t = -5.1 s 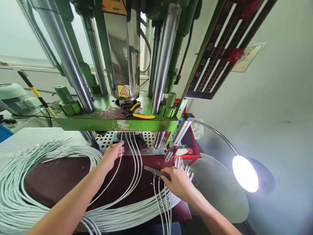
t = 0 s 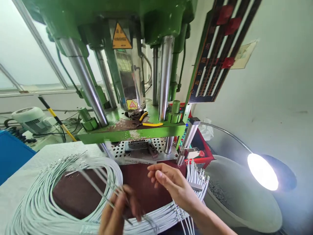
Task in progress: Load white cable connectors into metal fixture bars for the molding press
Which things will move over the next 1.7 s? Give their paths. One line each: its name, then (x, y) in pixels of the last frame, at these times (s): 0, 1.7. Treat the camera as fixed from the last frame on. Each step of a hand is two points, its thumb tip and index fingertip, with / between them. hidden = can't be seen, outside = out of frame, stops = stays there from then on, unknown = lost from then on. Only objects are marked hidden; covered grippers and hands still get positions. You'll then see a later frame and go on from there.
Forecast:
metal fixture bar: (195, 186) (169, 177)
right hand: (155, 175)/(148, 175) (178, 173)/(175, 173)

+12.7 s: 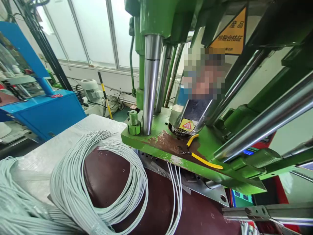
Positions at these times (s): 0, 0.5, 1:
large bundle of white cables: (95, 223) (96, 229) outside

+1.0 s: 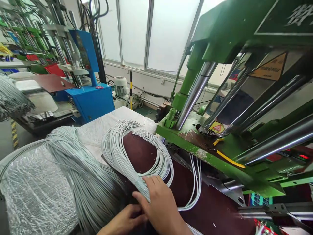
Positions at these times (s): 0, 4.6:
large bundle of white cables: (141, 185) (144, 172)
left hand: (149, 216)/(149, 221) (58, 122)/(52, 121)

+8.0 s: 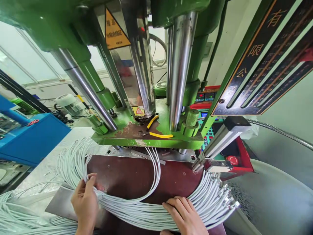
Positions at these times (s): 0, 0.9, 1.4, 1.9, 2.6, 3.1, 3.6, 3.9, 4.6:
large bundle of white cables: (105, 201) (104, 198) (102, 198) (101, 200) (155, 206) stops
small bunch of white cables: (156, 170) (156, 170) (156, 170) (156, 170) (152, 171) (147, 171) (149, 169) stops
right hand: (159, 229)/(162, 208) (169, 207)/(168, 196) (186, 190)/(187, 188) (190, 188)/(191, 191) (242, 212)/(235, 208) (172, 188)/(170, 191) stops

